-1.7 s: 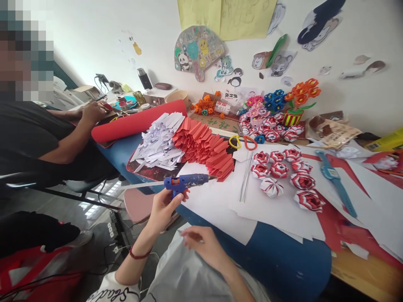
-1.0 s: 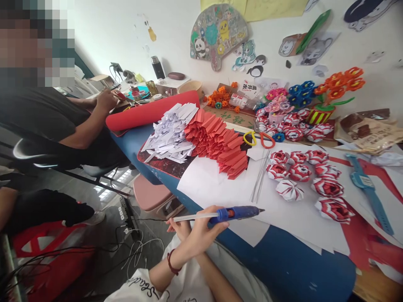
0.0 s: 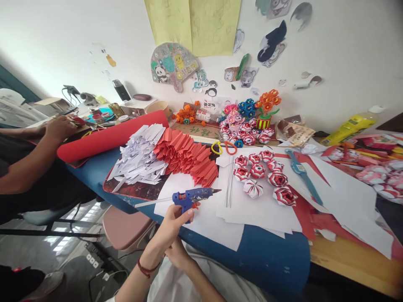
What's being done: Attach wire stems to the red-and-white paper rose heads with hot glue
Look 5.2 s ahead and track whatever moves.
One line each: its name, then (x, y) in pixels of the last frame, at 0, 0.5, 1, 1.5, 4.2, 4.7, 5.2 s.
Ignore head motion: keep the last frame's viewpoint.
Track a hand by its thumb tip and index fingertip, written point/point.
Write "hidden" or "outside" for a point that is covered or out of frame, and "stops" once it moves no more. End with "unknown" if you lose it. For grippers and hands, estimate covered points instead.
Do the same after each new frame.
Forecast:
blue hot glue gun: (191, 197) (196, 200) (196, 183) (196, 183) (106, 222) (130, 214) (188, 187)
left hand: (193, 207)/(192, 218) (198, 208)/(192, 208) (202, 189)/(201, 194) (201, 188)/(199, 196) (124, 224)/(124, 227) (144, 214)/(144, 222) (195, 193)/(190, 198)

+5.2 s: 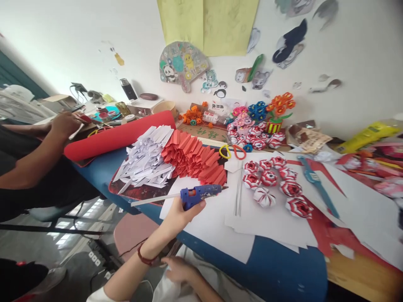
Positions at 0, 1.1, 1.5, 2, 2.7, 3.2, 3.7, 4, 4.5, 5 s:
blue hot glue gun: (198, 195) (211, 191) (206, 187) (202, 184) (199, 183) (203, 185) (213, 201) (219, 204) (218, 205) (216, 206)
red-and-white paper rose head: (264, 197) (269, 197) (252, 186) (244, 182) (260, 195) (270, 199) stops
left hand: (206, 201)/(200, 206) (216, 198)/(215, 199) (209, 193)/(209, 205) (206, 189)/(208, 195) (200, 188)/(203, 199) (196, 186)/(203, 202) (214, 221)/(213, 192) (218, 236)/(213, 192) (201, 213)/(207, 196) (198, 220)/(202, 196)
right hand: (158, 272)/(159, 261) (264, 197)/(272, 185) (257, 188)/(257, 176) (256, 183)/(252, 170) (257, 199)/(273, 190) (251, 207)/(255, 200) (200, 219)/(203, 211) (204, 218)/(203, 220) (205, 217)/(209, 211) (206, 218)/(209, 215)

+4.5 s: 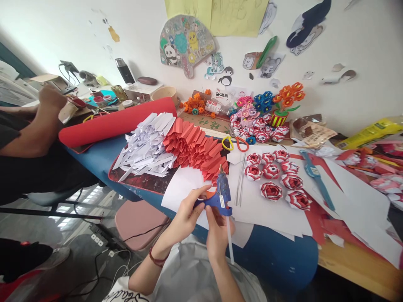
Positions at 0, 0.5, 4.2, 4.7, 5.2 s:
blue hot glue gun: (220, 195) (218, 196) (229, 251) (195, 180) (168, 170)
left hand: (204, 202)/(210, 186) (201, 209)/(205, 186) (228, 264)/(228, 254) (202, 190)/(205, 193) (175, 178)/(180, 179)

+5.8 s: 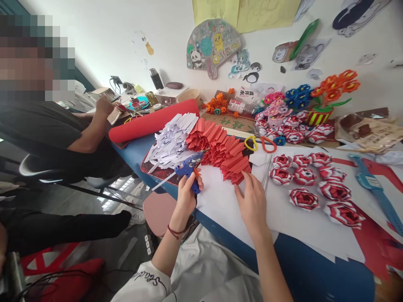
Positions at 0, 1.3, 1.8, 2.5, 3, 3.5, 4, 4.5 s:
blue hot glue gun: (188, 165) (231, 167) (255, 158) (253, 161) (262, 164) (254, 162) (252, 161) (231, 157)
red-and-white paper rose head: (303, 199) (303, 199) (303, 199) (303, 199) (306, 196) (319, 205) (306, 198) (256, 177)
left hand: (195, 173)/(200, 176) (236, 180)/(237, 188) (260, 171)/(265, 175) (262, 171)/(263, 171) (271, 175)/(268, 180) (263, 172)/(265, 173) (260, 170)/(263, 172) (241, 167)/(239, 180)
right hand: (238, 184)/(241, 171) (263, 192)/(265, 190) (264, 189)/(263, 183) (308, 206)/(311, 197) (300, 195)/(313, 185) (353, 213)/(324, 193) (314, 205)/(316, 186) (250, 176)/(252, 169)

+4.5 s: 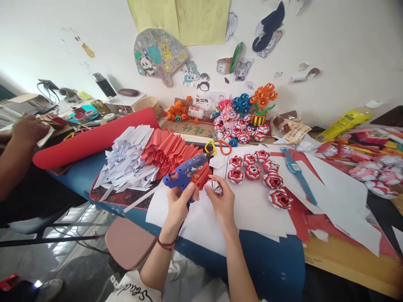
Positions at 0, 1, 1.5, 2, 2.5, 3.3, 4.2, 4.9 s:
blue hot glue gun: (184, 173) (150, 177) (144, 184) (153, 186) (159, 186) (174, 174) (171, 181) (175, 192)
thin wire stem: hidden hidden hidden hidden (227, 176) (256, 188) (223, 173) (221, 179)
left hand: (193, 182)/(194, 195) (162, 185)/(168, 183) (157, 191)/(162, 189) (163, 194)/(168, 191) (170, 195)/(173, 193) (181, 186)/(178, 209) (180, 189)/(181, 189) (182, 200)/(183, 208)
right hand: (208, 185)/(210, 177) (220, 192)/(223, 180) (229, 191)/(227, 194) (223, 187)/(221, 188) (227, 190)/(226, 192) (256, 195)/(257, 186) (210, 184)/(214, 183) (209, 194)/(214, 195)

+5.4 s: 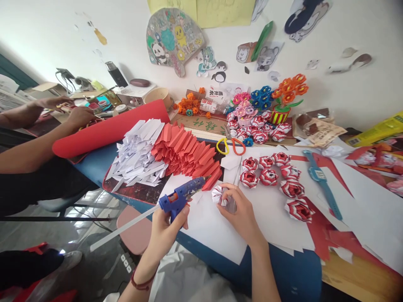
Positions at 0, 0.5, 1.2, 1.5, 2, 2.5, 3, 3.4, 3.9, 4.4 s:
blue hot glue gun: (180, 195) (185, 194) (192, 210) (195, 194) (215, 226) (222, 226) (198, 205) stops
thin wire stem: (234, 185) (234, 184) (236, 184) (239, 181) (240, 177) (241, 179) (241, 181) (246, 193) hidden hidden
left hand: (187, 205)/(189, 205) (190, 205)/(192, 206) (197, 217)/(191, 222) (191, 199)/(204, 213) (204, 230)/(209, 213) (208, 234)/(207, 211) (201, 217)/(205, 215) (200, 212)/(205, 215) stops
right hand: (221, 204)/(225, 203) (220, 200)/(229, 200) (223, 201)/(229, 202) (227, 199)/(228, 199) (243, 199)/(243, 198) (245, 199)/(243, 199) (244, 198)/(242, 197) (248, 205)/(248, 195) (226, 213)/(222, 204) (222, 212)/(218, 202)

